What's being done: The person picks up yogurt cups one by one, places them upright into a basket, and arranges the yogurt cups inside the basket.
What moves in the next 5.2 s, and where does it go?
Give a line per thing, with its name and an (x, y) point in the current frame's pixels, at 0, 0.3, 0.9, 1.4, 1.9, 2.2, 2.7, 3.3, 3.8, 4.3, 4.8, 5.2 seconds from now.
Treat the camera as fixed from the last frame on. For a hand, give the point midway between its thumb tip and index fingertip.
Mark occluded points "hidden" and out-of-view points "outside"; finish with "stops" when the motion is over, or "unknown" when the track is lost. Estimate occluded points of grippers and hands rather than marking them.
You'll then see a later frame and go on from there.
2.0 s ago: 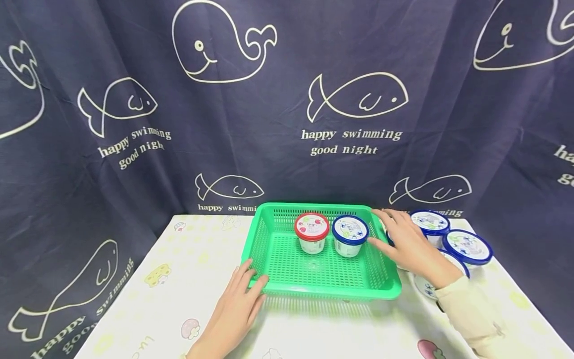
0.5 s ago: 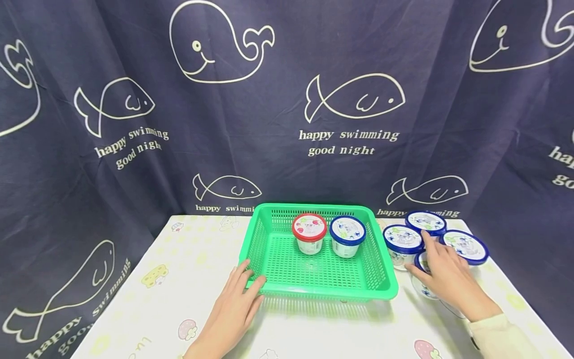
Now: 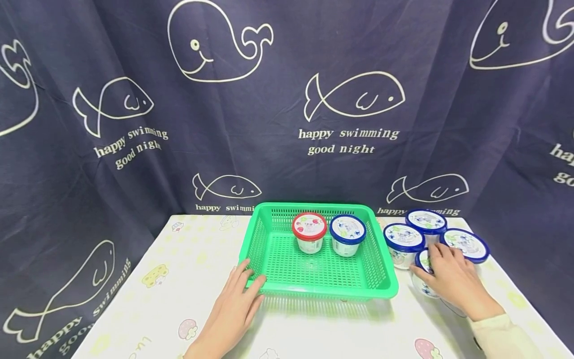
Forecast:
yogurt cup with blue lid: (430, 274) (431, 274) (438, 280) (432, 270) (423, 258) (414, 251) (398, 243) (377, 241) (362, 240) (351, 240) (340, 240) (332, 241)
right hand: (426, 254) (426, 255) (430, 261) (421, 253) (414, 244) (406, 236) (391, 230) (370, 228) (355, 230) (341, 232) (330, 233) (320, 234)

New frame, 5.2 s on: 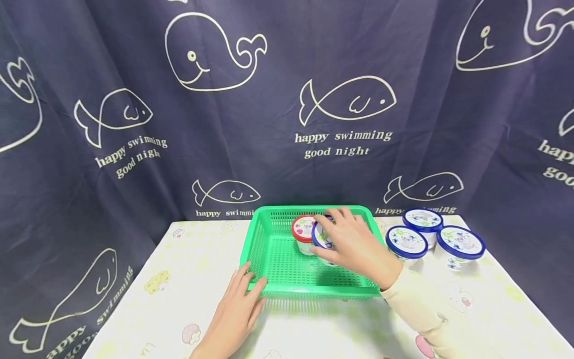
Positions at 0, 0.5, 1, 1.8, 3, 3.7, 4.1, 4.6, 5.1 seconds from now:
yogurt cup with blue lid: (328, 240) (314, 242) (296, 246) (280, 239) (275, 234) stops
right hand: (317, 235) (302, 239) (283, 239) (268, 235) (263, 225) (263, 227) stops

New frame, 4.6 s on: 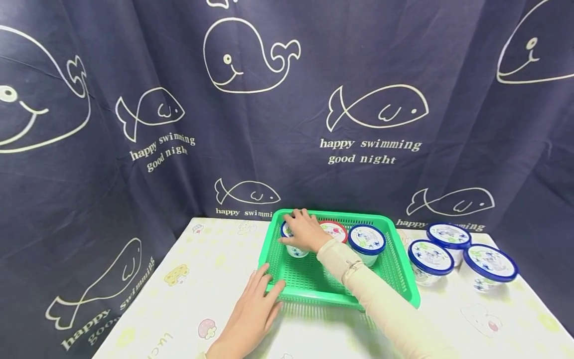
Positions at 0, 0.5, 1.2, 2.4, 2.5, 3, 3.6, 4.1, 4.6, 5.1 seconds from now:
right hand: (285, 229) (282, 232) (283, 233) (294, 236) (295, 236) (310, 236) (336, 235) (352, 229) (377, 229) (404, 228)

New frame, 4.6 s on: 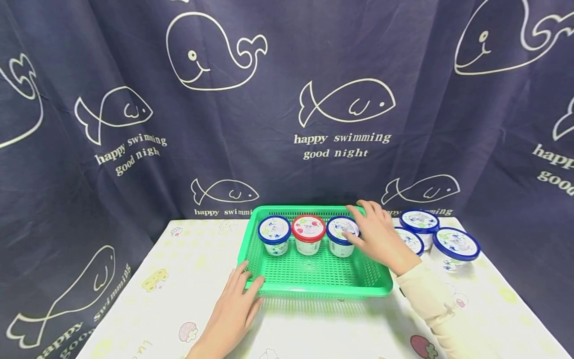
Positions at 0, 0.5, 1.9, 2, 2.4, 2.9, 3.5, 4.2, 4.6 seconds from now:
yogurt cup with blue lid: (408, 244) (408, 244) (398, 247) (398, 247) (398, 247) (399, 248) (399, 248) (404, 239) (405, 231)
right hand: (351, 221) (376, 218) (393, 236) (393, 236) (393, 236) (393, 238) (394, 235) (399, 226) (400, 221)

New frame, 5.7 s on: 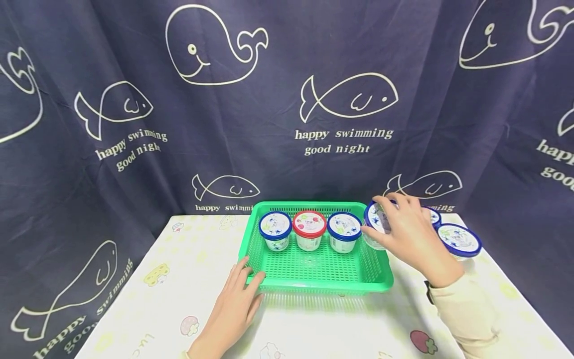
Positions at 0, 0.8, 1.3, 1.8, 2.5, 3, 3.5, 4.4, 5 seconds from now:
yogurt cup with blue lid: (381, 225) (354, 238) (350, 250) (349, 256) (348, 258) (348, 258) (346, 259) (351, 262) (351, 262)
right hand: (375, 215) (345, 229) (342, 242) (342, 248) (341, 252) (340, 254) (338, 258) (372, 236) (402, 232)

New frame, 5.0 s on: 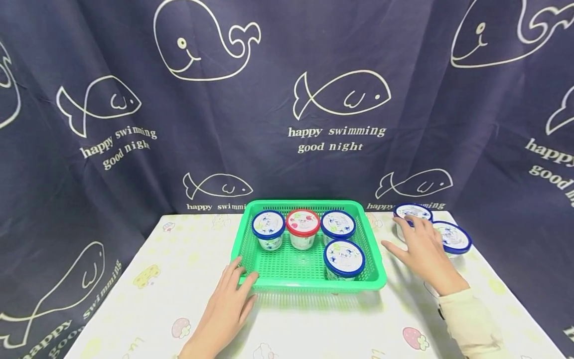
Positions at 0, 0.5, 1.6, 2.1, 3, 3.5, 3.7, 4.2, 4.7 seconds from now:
yogurt cup with blue lid: (451, 239) (451, 239) (441, 239) (441, 242) (442, 244) (444, 247) (439, 245) (427, 240) (415, 231)
right hand: (395, 231) (414, 230) (435, 229) (437, 224) (442, 231) (442, 234) (437, 232) (422, 227) (412, 220)

